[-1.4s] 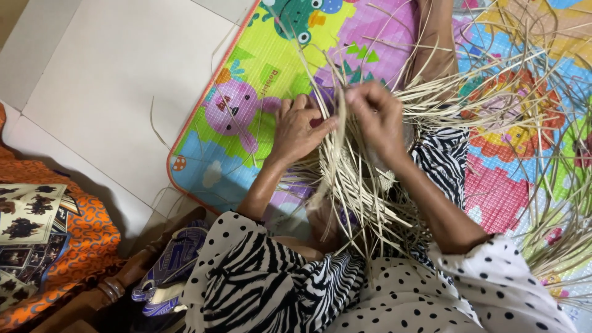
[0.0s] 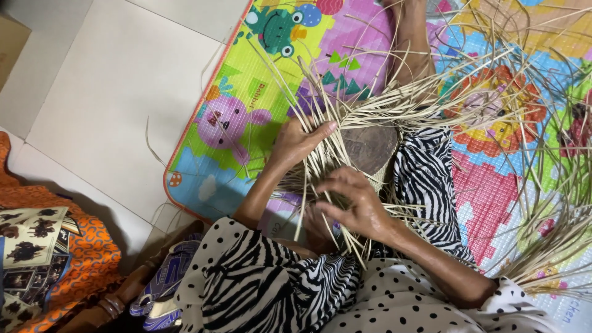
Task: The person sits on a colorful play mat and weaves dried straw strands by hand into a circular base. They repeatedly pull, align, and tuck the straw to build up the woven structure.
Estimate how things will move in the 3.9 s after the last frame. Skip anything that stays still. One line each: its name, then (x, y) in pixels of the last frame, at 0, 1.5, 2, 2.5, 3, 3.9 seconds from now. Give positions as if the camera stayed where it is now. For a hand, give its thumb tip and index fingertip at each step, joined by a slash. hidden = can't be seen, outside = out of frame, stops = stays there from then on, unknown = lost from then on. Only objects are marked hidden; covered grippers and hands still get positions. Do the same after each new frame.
woven straw basket with round base: (359, 159) (354, 162) (347, 163) (350, 159) (347, 158) (351, 154)
left hand: (331, 126)/(319, 136) (327, 121)/(329, 119) (321, 139)/(318, 136) (312, 103)/(311, 117) (315, 134)/(318, 132) (311, 133)/(304, 130)
right hand: (318, 202)/(320, 188) (292, 139)/(289, 135) (225, 182)/(218, 179) (338, 136)/(337, 128) (353, 148)/(353, 144) (253, 192)/(242, 165)

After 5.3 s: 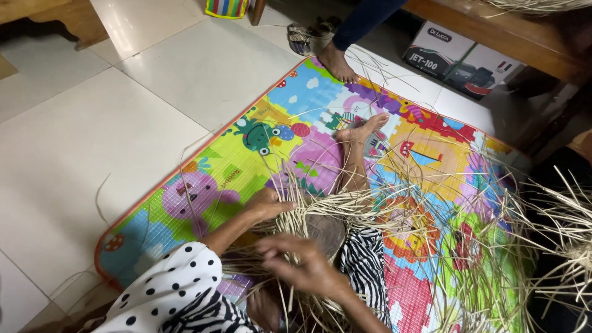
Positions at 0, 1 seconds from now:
right hand: (268, 262)/(259, 244) (304, 221)/(308, 208)

